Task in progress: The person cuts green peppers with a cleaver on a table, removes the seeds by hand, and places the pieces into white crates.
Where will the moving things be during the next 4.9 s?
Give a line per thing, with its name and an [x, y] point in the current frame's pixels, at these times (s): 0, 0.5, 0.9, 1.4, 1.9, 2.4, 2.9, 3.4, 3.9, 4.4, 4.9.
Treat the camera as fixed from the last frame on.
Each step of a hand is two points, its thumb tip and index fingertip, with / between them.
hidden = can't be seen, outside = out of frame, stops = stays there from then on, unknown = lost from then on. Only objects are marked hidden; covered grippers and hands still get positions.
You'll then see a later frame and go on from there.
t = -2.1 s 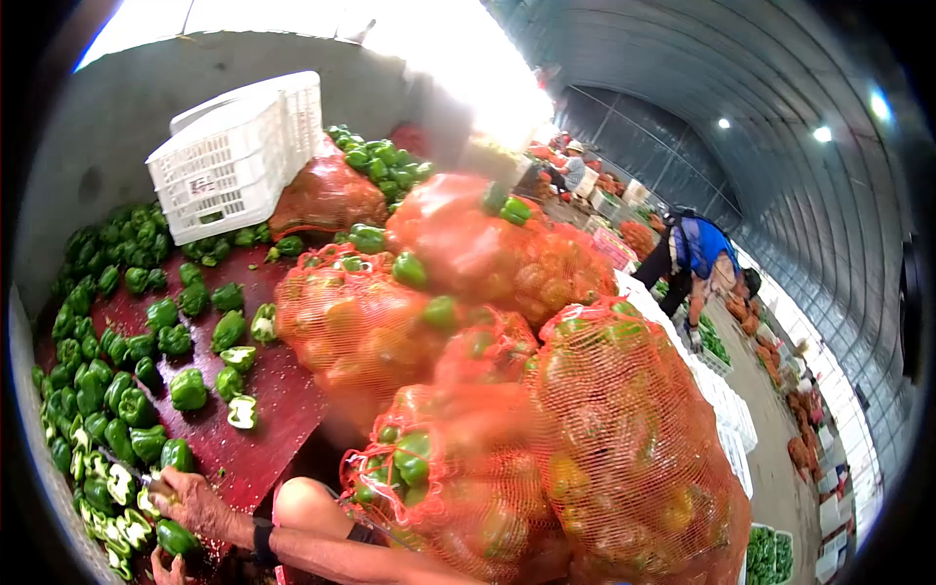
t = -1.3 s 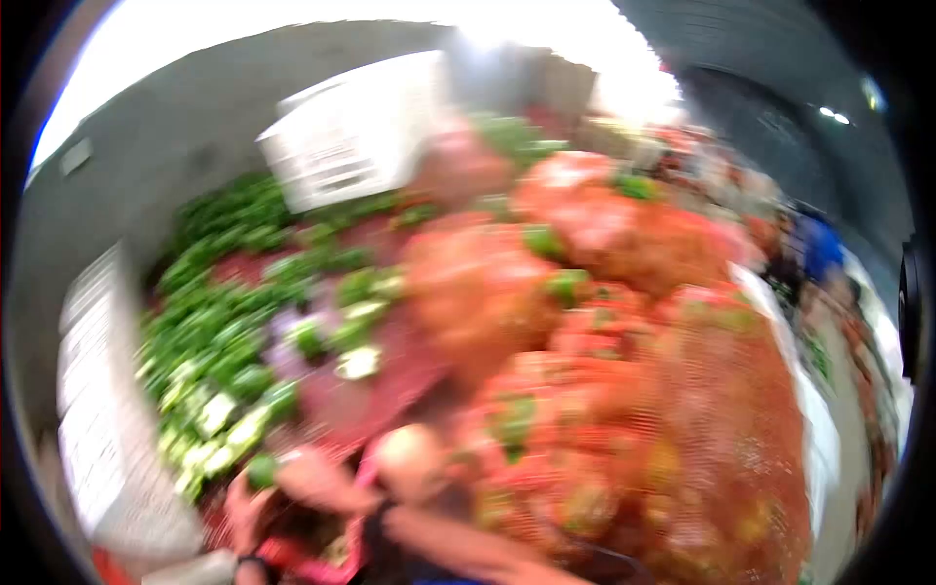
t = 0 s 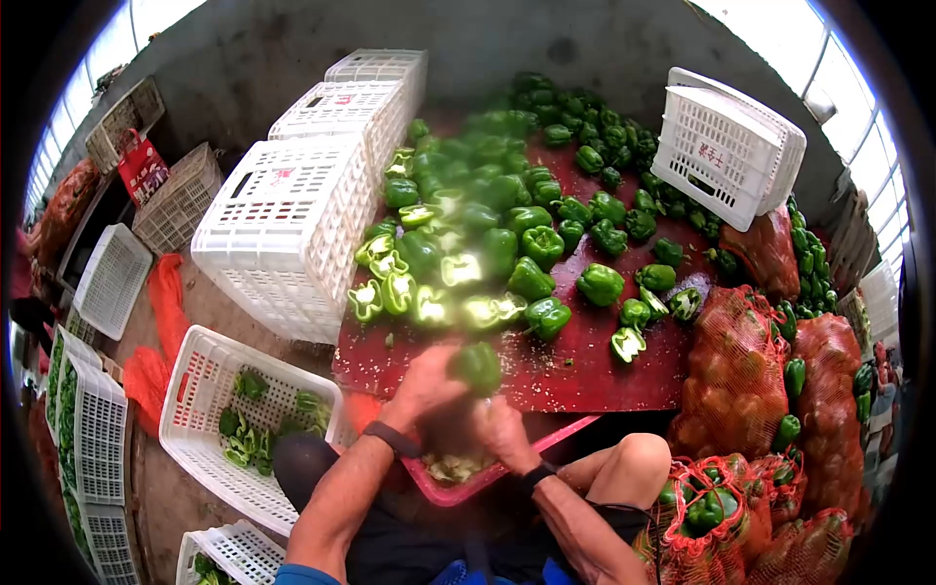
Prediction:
cleaver: [481, 398] [528, 360] [510, 322] [546, 199] [630, 256] [527, 309] [466, 388] [456, 377] [458, 385] [525, 298] [554, 275]
green bell pepper: [475, 367] [476, 367] [479, 361] [383, 280] hidden hidden hidden hidden hidden hidden hidden
green bell pepper: [547, 317] [547, 317] [547, 317] [553, 315] [558, 313] [439, 358] [428, 367] [428, 369] [439, 365] [463, 356] [451, 311]
left hand: [465, 384]/[462, 348] [452, 378]/[436, 350] [461, 369]/[461, 343] [404, 290]/[393, 267] [559, 331]/[569, 304] [444, 356]/[427, 347] [428, 367]/[416, 371] [425, 367]/[413, 371] [423, 373]/[414, 355] [474, 372]/[465, 351] [480, 317]/[452, 296]
right hand: [475, 401]/[484, 402] [519, 382]/[531, 379] [502, 360]/[508, 356] [529, 248]/[529, 245] [611, 302]/[610, 304] [530, 342]/[533, 349] [477, 423]/[481, 415] [470, 415]/[481, 418] [450, 408]/[468, 406] [534, 333]/[547, 340] [560, 321]/[561, 343]

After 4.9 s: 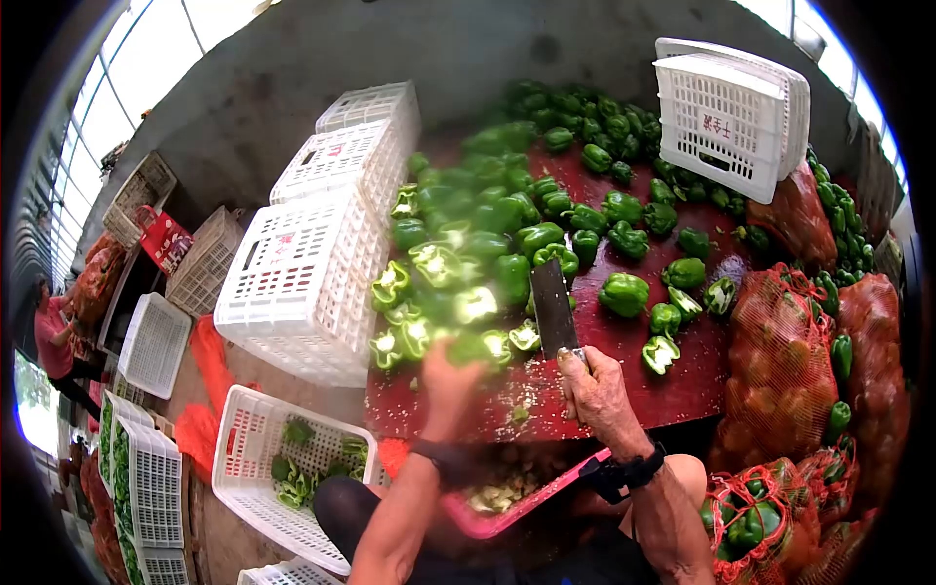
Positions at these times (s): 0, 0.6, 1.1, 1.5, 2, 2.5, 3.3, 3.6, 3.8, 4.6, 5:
cleaver: [553, 309] [590, 279] [604, 275] [602, 278] [594, 280] [503, 371] [522, 457] [520, 473] [519, 476] [544, 463] [539, 443]
green bell pepper: [468, 350] [399, 272] [389, 286] stops
long green bell pepper: [510, 278] [510, 278] [523, 267] [513, 266] [494, 251] [457, 413] [483, 424] [484, 420] [492, 423] [509, 410] [514, 410]
left hand: [489, 358]/[460, 340] [419, 268]/[399, 259] [524, 280]/[518, 245] [525, 270]/[506, 253] [479, 249]/[470, 242] [457, 409]/[444, 401] [474, 427]/[455, 437] [476, 424]/[441, 408] [488, 431]/[458, 407] [516, 429]/[492, 401] [524, 426]/[509, 401]
right hand: [564, 358]/[569, 379] [596, 333]/[596, 348] [607, 332]/[606, 338] [605, 333]/[603, 335] [598, 330]/[600, 345] [520, 410]/[533, 415] [521, 484]/[544, 485] [523, 504]/[544, 503] [524, 511]/[541, 507] [542, 487]/[564, 487] [537, 466]/[557, 469]

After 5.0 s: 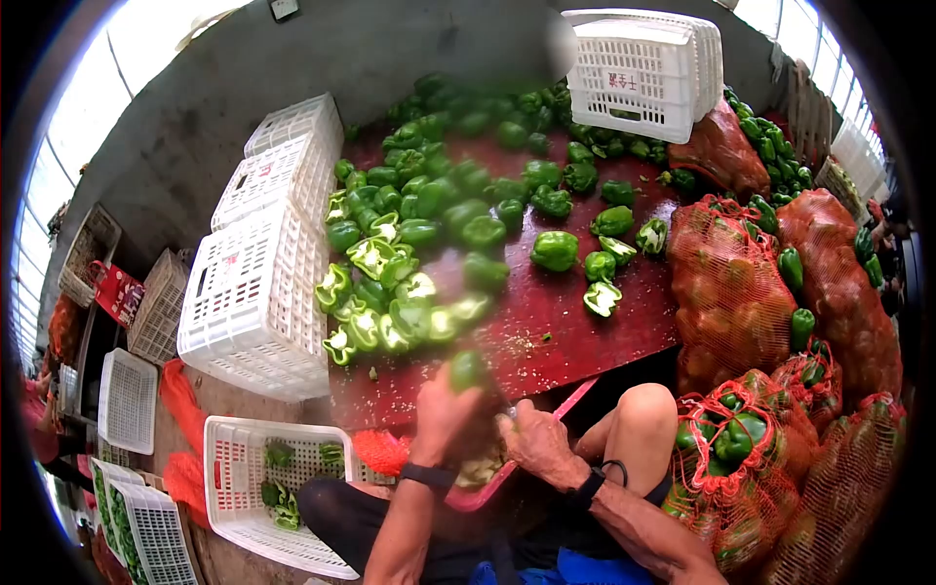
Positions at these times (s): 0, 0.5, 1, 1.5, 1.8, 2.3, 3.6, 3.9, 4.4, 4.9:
cleaver: [497, 398] [494, 390] [490, 382] [487, 374] [475, 374] hidden [488, 342] [539, 300] [507, 357] [456, 425]
long green bell pepper: [467, 371] [471, 362] [466, 351] [442, 355] [441, 354] [429, 354] [446, 356] [447, 342] [459, 307] [459, 307]
left hand: [480, 385]/[461, 365] [484, 373]/[463, 364] [474, 361]/[452, 355] [441, 373]/[423, 355] [444, 371]/[424, 351] [427, 366]/[412, 346] [363, 317]/[353, 307] [472, 367]/[469, 348] [424, 348]/[432, 321] [385, 334]/[384, 309]
right hand: [501, 419]/[522, 420] [489, 402]/[505, 401] [485, 381]/[488, 381] [500, 414]/[508, 413] [477, 407]/[489, 406] [451, 393]/[455, 408] [501, 378]/[512, 383] [547, 332]/[546, 357] [510, 388]/[524, 385] [484, 438]/[497, 428]

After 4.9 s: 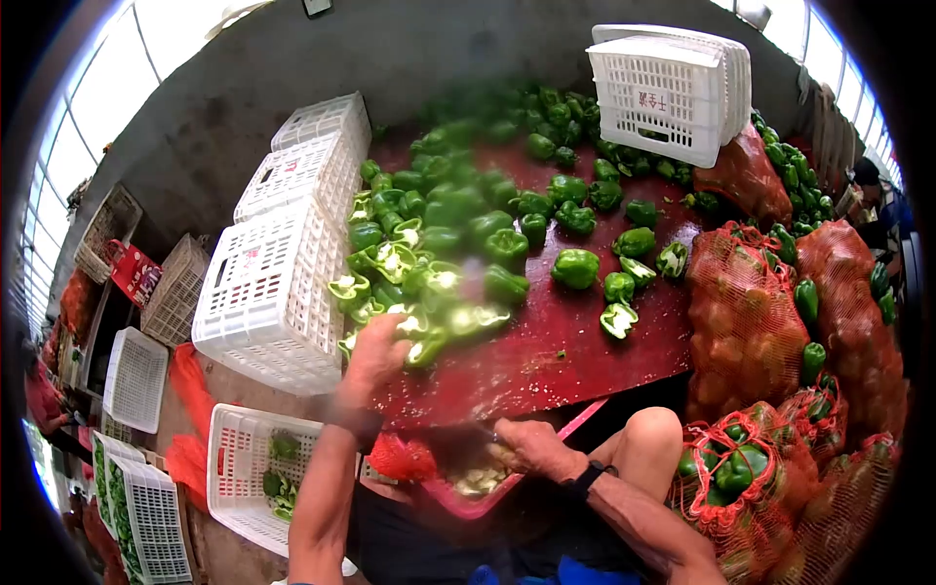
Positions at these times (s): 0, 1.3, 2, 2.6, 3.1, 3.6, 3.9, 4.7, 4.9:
cleaver: [465, 436] [547, 342] [530, 362] [515, 344] [509, 329] [506, 375] [557, 284] [564, 251] [554, 260]
green bell pepper: [505, 285] [509, 319] [490, 325] [492, 342] [493, 340] [497, 337] [521, 328] [550, 329] [530, 315]
left hand: [402, 341]/[402, 316] [488, 323]/[493, 299] [446, 322]/[445, 309] [482, 340]/[475, 327] [481, 334]/[476, 326] [469, 333]/[464, 318] [527, 334]/[508, 305] [534, 337]/[538, 312] [515, 322]/[520, 302]
right hand: [491, 450]/[505, 442] [560, 366]/[572, 378] [538, 390]/[553, 397] [524, 374]/[536, 377] [526, 360]/[535, 367] [505, 391]/[522, 394] [562, 323]/[572, 332] [569, 294]/[580, 307] [564, 298]/[578, 306]

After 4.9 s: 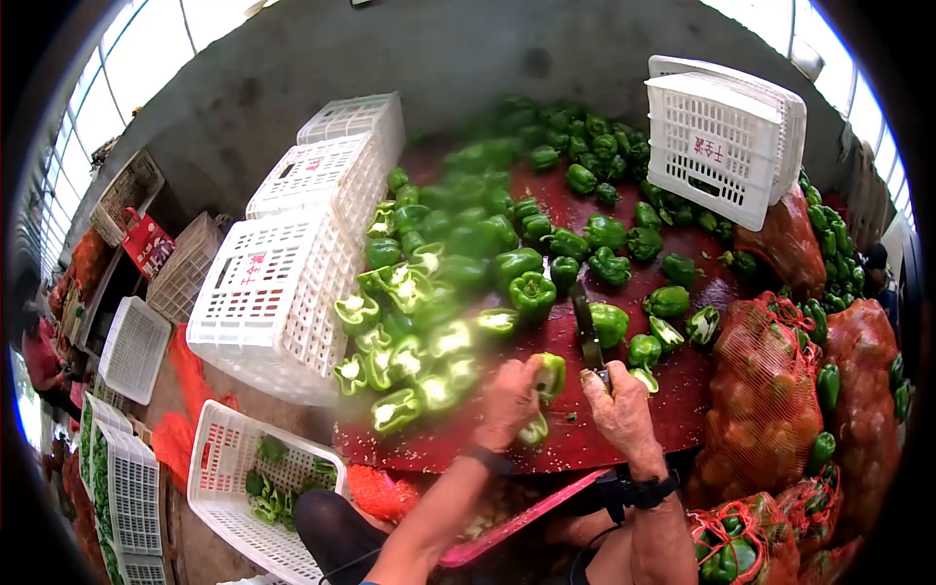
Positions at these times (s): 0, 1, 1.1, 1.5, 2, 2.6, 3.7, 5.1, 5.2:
cleaver: [585, 329] [606, 307] [614, 302] [634, 304] [611, 336] [549, 407] hidden [589, 391] [580, 397]
green bell pepper: [547, 376] [440, 297] [447, 290] hidden hidden hidden hidden hidden hidden
round green bell pepper: [531, 294] [531, 294] [531, 294] [552, 305] [531, 371] [518, 390] [506, 389] [534, 399] [533, 397]
left hand: [529, 382]/[539, 361] [465, 331]/[466, 313] [469, 320]/[473, 300] [552, 304]/[550, 281] [515, 401]/[514, 370] [509, 415]/[504, 380] [500, 411]/[492, 384] [509, 404]/[500, 381] [514, 404]/[503, 380]
right hand: [588, 375]/[602, 384] [607, 356]/[616, 366] [614, 353]/[623, 362] [629, 344]/[635, 358] [601, 369]/[606, 380] [546, 425]/[553, 434] [512, 427]/[520, 432] [575, 425]/[586, 433] [568, 428]/[574, 438]

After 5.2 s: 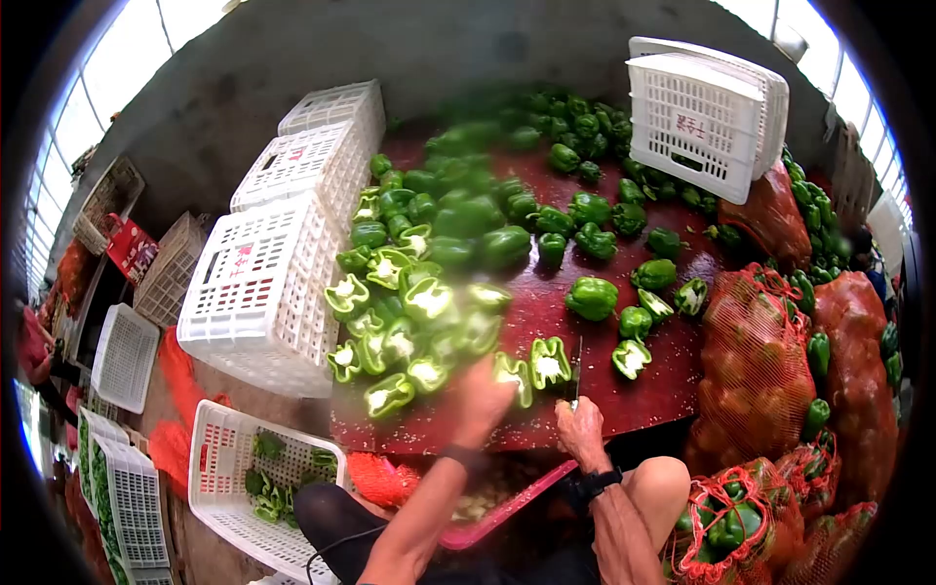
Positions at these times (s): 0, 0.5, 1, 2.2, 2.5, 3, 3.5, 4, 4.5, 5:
cleaver: [575, 370] [585, 326] [597, 265] [587, 309] [529, 372] [524, 381] [516, 371] [502, 405] [511, 421] [535, 383]
round green bell pepper: [528, 371] [441, 317] [388, 264] hidden hidden hidden hidden hidden hidden hidden
large green bell pepper: [503, 246] [503, 246] [503, 246] [510, 371] [494, 375] [498, 375] [494, 372] [494, 388] [506, 388] [523, 387]
left hand: [511, 379]/[498, 357] [429, 327]/[409, 307] [400, 289]/[389, 262] [513, 369]/[493, 342] [482, 381]/[463, 358] [494, 380]/[482, 357] [495, 381]/[485, 357] [482, 407]/[474, 383] [479, 408]/[459, 385] [397, 324]/[393, 324]
right hand: [565, 401]/[571, 411] [464, 362]/[474, 366] [590, 305]/[593, 316] [580, 338]/[585, 355] [537, 412]/[548, 417] [529, 417]/[542, 422] [518, 402]/[518, 403] [496, 429]/[507, 438] [505, 454]/[518, 459] [540, 439]/[537, 429]

